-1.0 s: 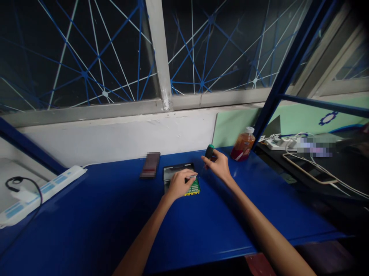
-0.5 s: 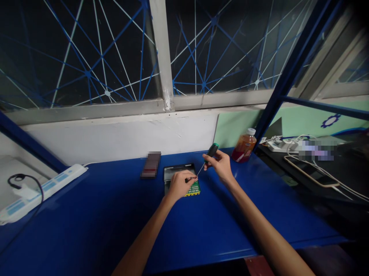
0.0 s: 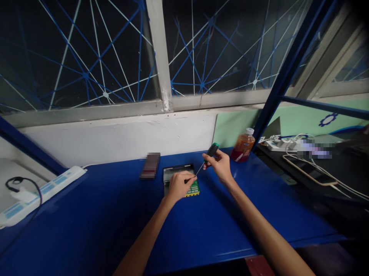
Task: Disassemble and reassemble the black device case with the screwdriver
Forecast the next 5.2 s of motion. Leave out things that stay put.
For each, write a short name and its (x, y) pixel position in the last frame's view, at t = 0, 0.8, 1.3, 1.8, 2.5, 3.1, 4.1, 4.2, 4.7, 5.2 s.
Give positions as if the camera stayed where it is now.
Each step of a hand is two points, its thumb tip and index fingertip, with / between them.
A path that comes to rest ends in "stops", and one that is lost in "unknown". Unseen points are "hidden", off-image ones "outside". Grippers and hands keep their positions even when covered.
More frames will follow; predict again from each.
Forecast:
green and black screwdriver: (212, 151) (213, 151) (211, 152) (187, 158) (173, 162) (170, 164) stops
left hand: (196, 178)/(198, 180) (196, 177)/(198, 180) (196, 177)/(197, 181) (177, 178)/(178, 176) (174, 180)/(175, 180) stops
right hand: (203, 156)/(209, 157) (204, 155)/(210, 156) (204, 155)/(209, 157) (180, 167)/(186, 164) (169, 169)/(175, 169) (167, 171)/(168, 158) (168, 167)/(163, 156) (171, 168)/(162, 158) (165, 169)/(162, 158) (169, 169)/(160, 158)

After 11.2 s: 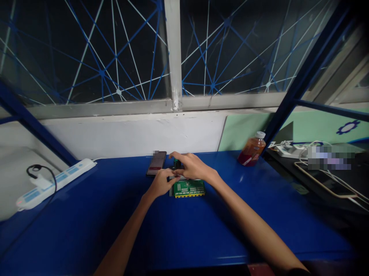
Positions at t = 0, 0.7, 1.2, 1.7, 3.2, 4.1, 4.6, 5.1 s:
green and black screwdriver: (177, 163) (207, 155) (217, 165) (216, 164) hidden (216, 165) stops
left hand: (179, 177)/(181, 178) (171, 173)/(173, 174) (169, 177)/(168, 179) (171, 182)/(168, 185) (170, 181)/(168, 182) (170, 184)/(168, 186) (169, 185)/(167, 185) (171, 185)/(171, 185)
right hand: (179, 170)/(171, 159) (205, 161)/(205, 148) (217, 169)/(217, 159) (214, 168)/(216, 160) (205, 172)/(206, 168) (201, 178)/(199, 179) (202, 180)/(201, 184) (201, 181)/(200, 182)

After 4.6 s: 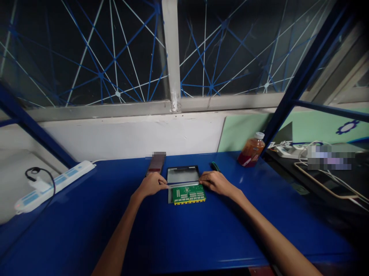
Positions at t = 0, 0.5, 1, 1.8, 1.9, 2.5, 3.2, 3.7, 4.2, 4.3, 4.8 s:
black case base with green circuit board: (187, 194) (187, 194) (186, 193) (183, 174) (183, 174) (183, 174) (183, 178) stops
left hand: (168, 187)/(167, 187) (170, 187)/(171, 187) (170, 187)/(170, 191) (166, 185)/(163, 187) (166, 185)/(163, 187) (169, 175)/(166, 183) (171, 186)/(167, 186) stops
right hand: (201, 182)/(201, 186) (201, 182)/(199, 184) (203, 184)/(202, 188) (202, 168)/(202, 176) (202, 168)/(202, 176) (199, 172)/(203, 183) (196, 175)/(202, 188) (194, 185)/(203, 186) (197, 184)/(204, 186) stops

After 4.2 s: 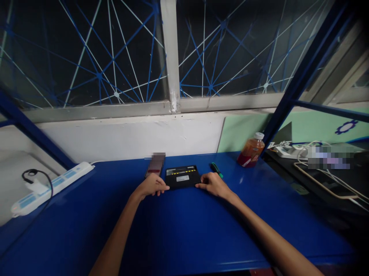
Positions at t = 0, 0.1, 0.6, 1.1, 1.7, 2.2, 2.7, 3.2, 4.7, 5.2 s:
left hand: (170, 188)/(165, 192) (170, 187)/(165, 192) (170, 188)/(165, 191) (171, 190)/(168, 170) (175, 191)/(173, 172) (176, 196)/(175, 172) (171, 188)/(165, 162) (163, 180)/(156, 161) (176, 197)/(174, 179) (175, 196)/(174, 179)
right hand: (197, 185)/(203, 187) (197, 185)/(203, 187) (198, 185)/(203, 186) (195, 184)/(200, 170) (193, 190)/(191, 170) (196, 195)/(194, 176) (196, 195)/(194, 176) (196, 195)/(194, 176) (199, 194)/(197, 176) (199, 193)/(197, 177)

